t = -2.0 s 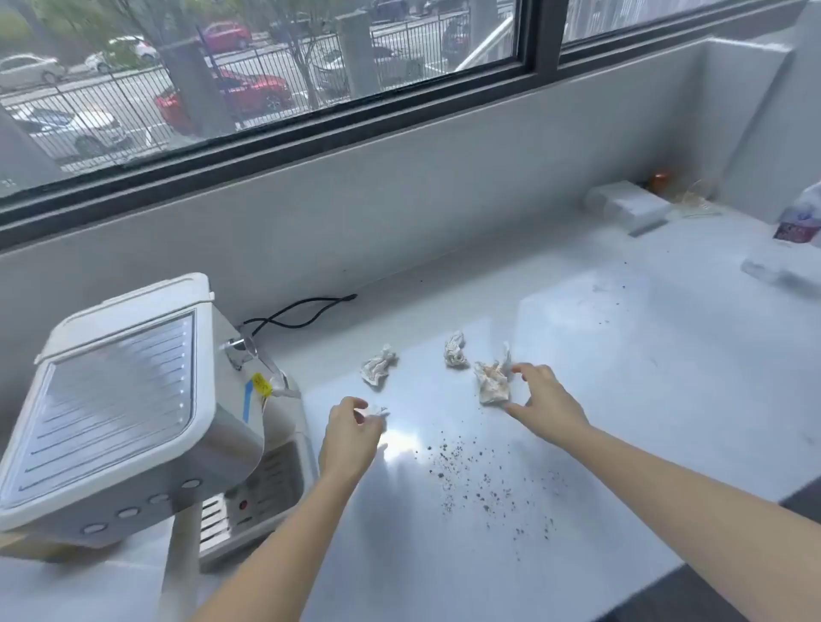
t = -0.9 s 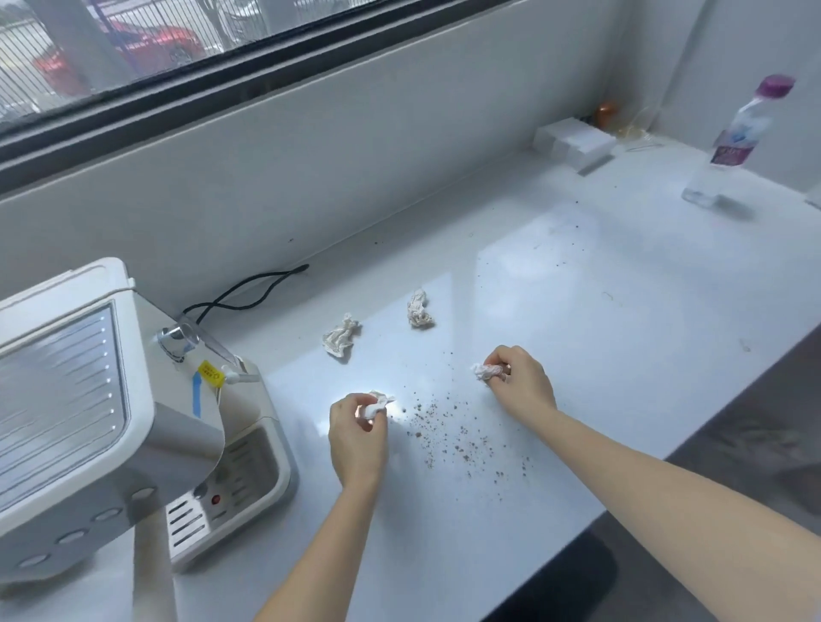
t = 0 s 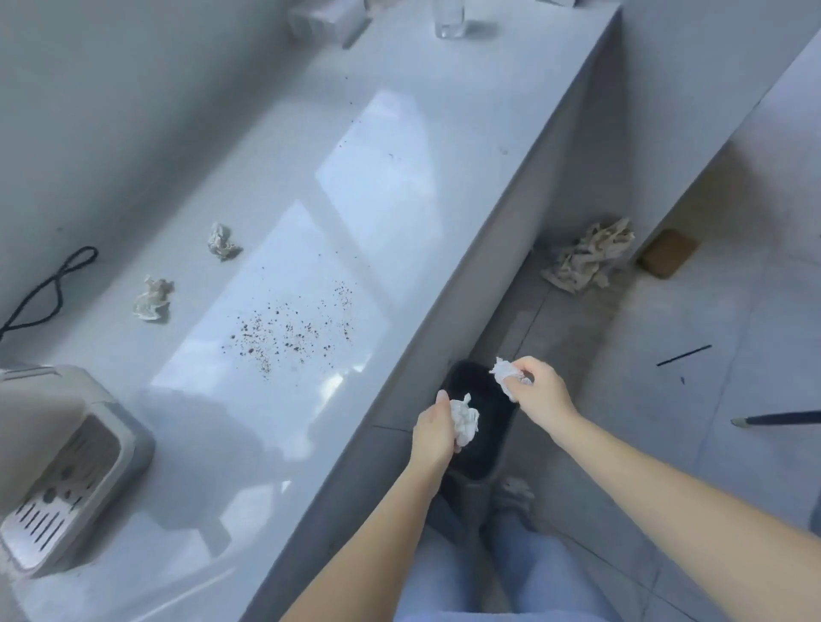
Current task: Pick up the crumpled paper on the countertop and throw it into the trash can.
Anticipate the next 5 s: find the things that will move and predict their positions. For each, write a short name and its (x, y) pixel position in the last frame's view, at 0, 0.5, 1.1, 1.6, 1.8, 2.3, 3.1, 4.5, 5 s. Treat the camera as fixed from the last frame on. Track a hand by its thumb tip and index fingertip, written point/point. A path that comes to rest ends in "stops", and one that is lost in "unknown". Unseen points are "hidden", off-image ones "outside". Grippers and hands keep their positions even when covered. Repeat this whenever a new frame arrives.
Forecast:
crumpled white paper: (463, 421) (463, 445) hidden hidden hidden hidden hidden hidden hidden
crumpled white paper: (508, 376) (493, 421) hidden hidden hidden hidden hidden hidden hidden
crumpled white paper: (153, 299) (153, 299) (153, 299) (153, 299) (153, 299) (153, 299) (153, 299) (369, 302) (468, 424)
crumpled white paper: (222, 241) (222, 241) (222, 241) (222, 241) (222, 241) (222, 241) (222, 241) (387, 262) (507, 382)
left hand: (440, 397)/(456, 439) (455, 431)/(466, 448) (464, 396)/(454, 397) (510, 366)/(485, 332) (488, 361)/(458, 315) (280, 342)/(236, 312) (181, 304)/(138, 294) (368, 298)/(364, 299) (461, 422)/(473, 423)
right hand: (512, 381)/(506, 382) (496, 428)/(490, 422) (489, 398)/(498, 386) (476, 349)/(484, 310) (457, 328)/(459, 283) (319, 302)/(299, 253) (222, 270)/(206, 239) (386, 275)/(382, 266) (508, 387)/(505, 378)

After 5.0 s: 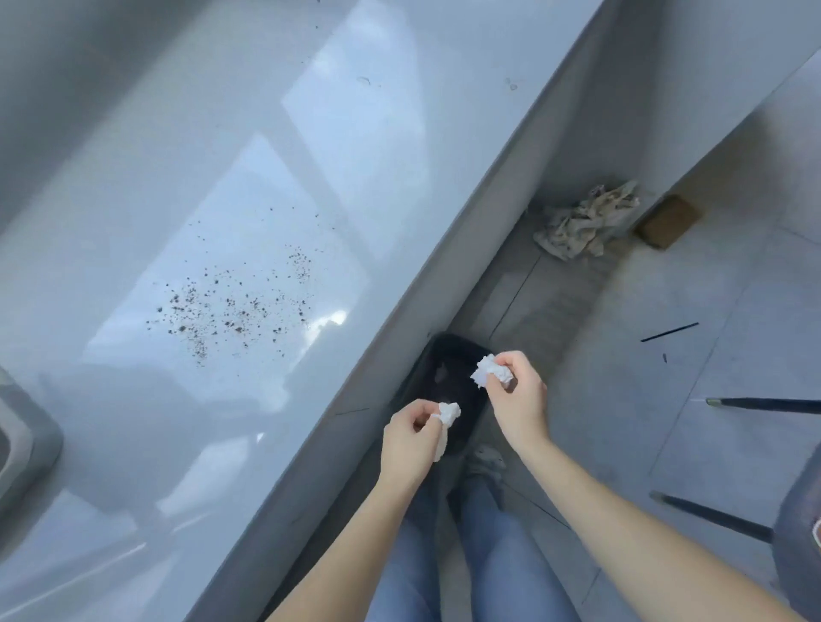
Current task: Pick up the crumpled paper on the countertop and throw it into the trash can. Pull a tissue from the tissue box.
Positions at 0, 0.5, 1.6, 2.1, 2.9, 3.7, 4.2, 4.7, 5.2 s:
crumpled white paper: (491, 372) (466, 406) hidden hidden hidden hidden hidden hidden hidden
left hand: (436, 421)/(449, 422) (429, 409)/(431, 406) (470, 344)/(453, 290) outside unknown
right hand: (492, 379)/(490, 369) (466, 412)/(465, 400) (476, 331)/(478, 290) (91, 312)/(20, 193) unknown

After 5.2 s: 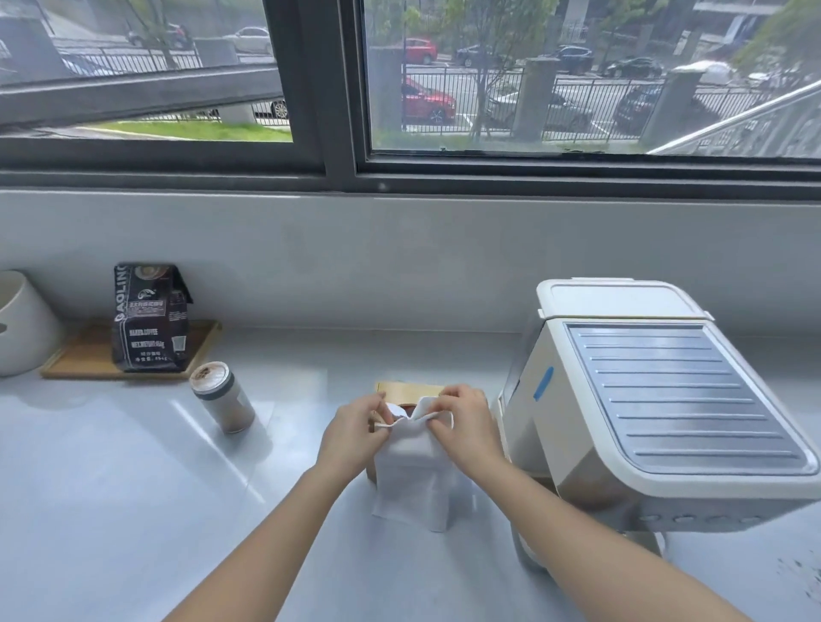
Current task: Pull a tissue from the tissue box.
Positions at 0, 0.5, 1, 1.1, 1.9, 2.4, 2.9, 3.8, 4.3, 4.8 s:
white tissue sheets: (414, 467) (409, 444) (401, 365) (403, 406) (416, 450) (417, 429) (419, 340) (789, 507) outside outside
left hand: (380, 430)/(391, 426) (388, 410)/(395, 404) (378, 318)/(369, 329) (382, 346)/(376, 352) (395, 410)/(391, 412) (388, 382)/(393, 368) (408, 326)/(411, 324) (763, 537)/(781, 494) outside outside
right hand: (437, 418)/(426, 416) (431, 410)/(430, 385) (432, 328)/(432, 334) (432, 357)/(428, 356) (435, 406)/(434, 410) (435, 377)/(430, 357) (452, 292)/(459, 265) (811, 512)/(809, 494) outside outside

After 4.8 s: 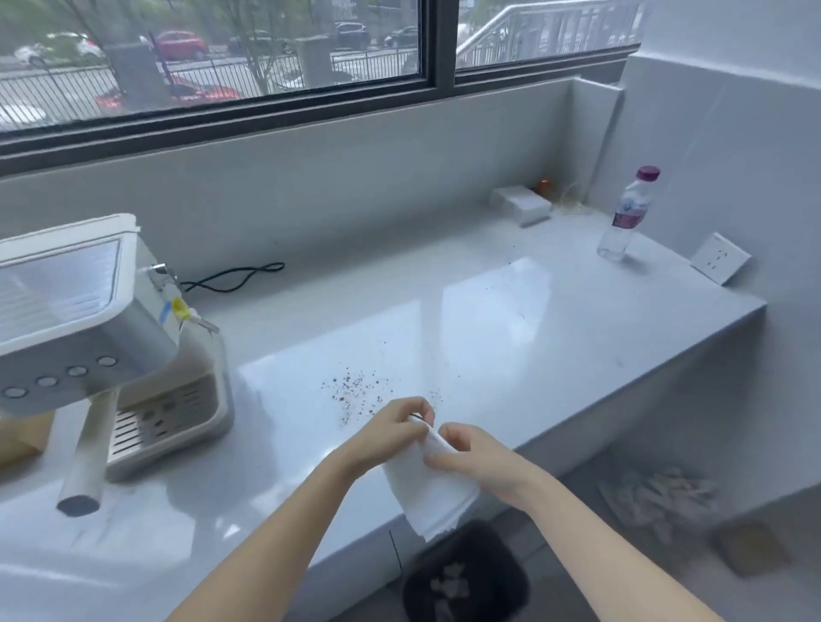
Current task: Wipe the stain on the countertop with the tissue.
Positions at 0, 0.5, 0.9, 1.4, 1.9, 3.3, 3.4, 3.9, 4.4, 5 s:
white tissue sheets: (430, 485) (495, 371) (556, 351) (453, 364) (490, 365) (356, 425) (365, 432) (406, 325) (397, 329) (337, 404)
left hand: (418, 433)/(427, 431) (391, 405)/(392, 387) (311, 454)/(292, 434) (312, 452)/(288, 430) (313, 450)/(289, 427) stops
right hand: (422, 454)/(448, 454) (504, 361)/(487, 353) (539, 362)/(535, 340) (442, 381)/(425, 362) (470, 370)/(465, 347) (367, 424)/(342, 443) (376, 430)/(352, 449) (412, 311)/(409, 319) (394, 332)/(382, 325) (345, 409)/(320, 417)

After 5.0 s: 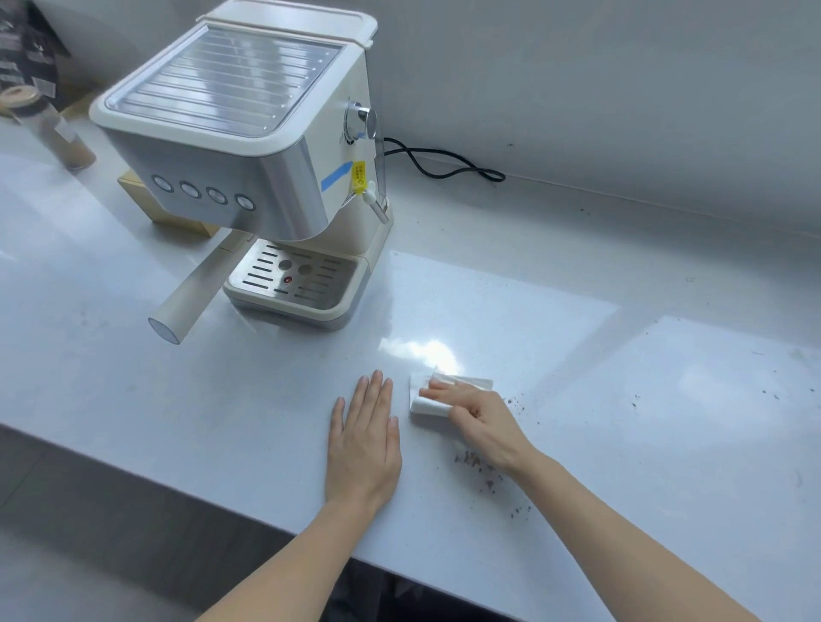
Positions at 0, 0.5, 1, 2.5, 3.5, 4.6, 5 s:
white tissue sheets: (445, 395) (443, 474) (662, 391) (477, 499) (661, 443) (561, 385) (450, 370)
right hand: (449, 410)/(420, 392) (457, 481)/(425, 494) (695, 380)/(687, 387) (494, 503)/(459, 494) (667, 455)/(660, 421) (568, 388)/(560, 361) (464, 357)/(444, 354)

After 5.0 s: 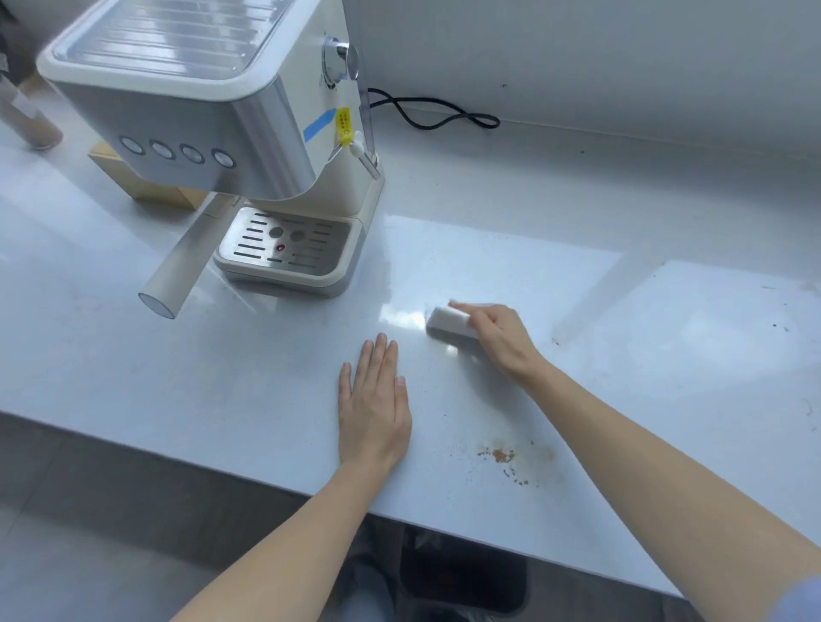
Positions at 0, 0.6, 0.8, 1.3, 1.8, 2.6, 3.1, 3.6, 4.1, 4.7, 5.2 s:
white tissue sheets: (455, 327) (457, 411) (419, 381) (394, 370) (466, 407) (374, 387) (465, 415) (406, 423) (494, 432) (471, 441) (511, 447)
left hand: (394, 375)/(389, 336) (446, 417)/(435, 411) (408, 409)/(404, 407) (424, 401)/(417, 343) (500, 444)/(490, 387) (402, 413)/(390, 363) (495, 440)/(480, 390) (440, 450)/(419, 399) (528, 455)/(517, 406) (500, 469)/(483, 417) (543, 469)/(516, 417)
right hand: (469, 312)/(448, 312) (468, 393)/(454, 392) (609, 373)/(593, 343) (716, 440)/(740, 409) (717, 439)/(742, 407) (710, 437)/(743, 406) (713, 438)/(741, 406) (714, 437)/(743, 407) (696, 438)/(743, 404) stops

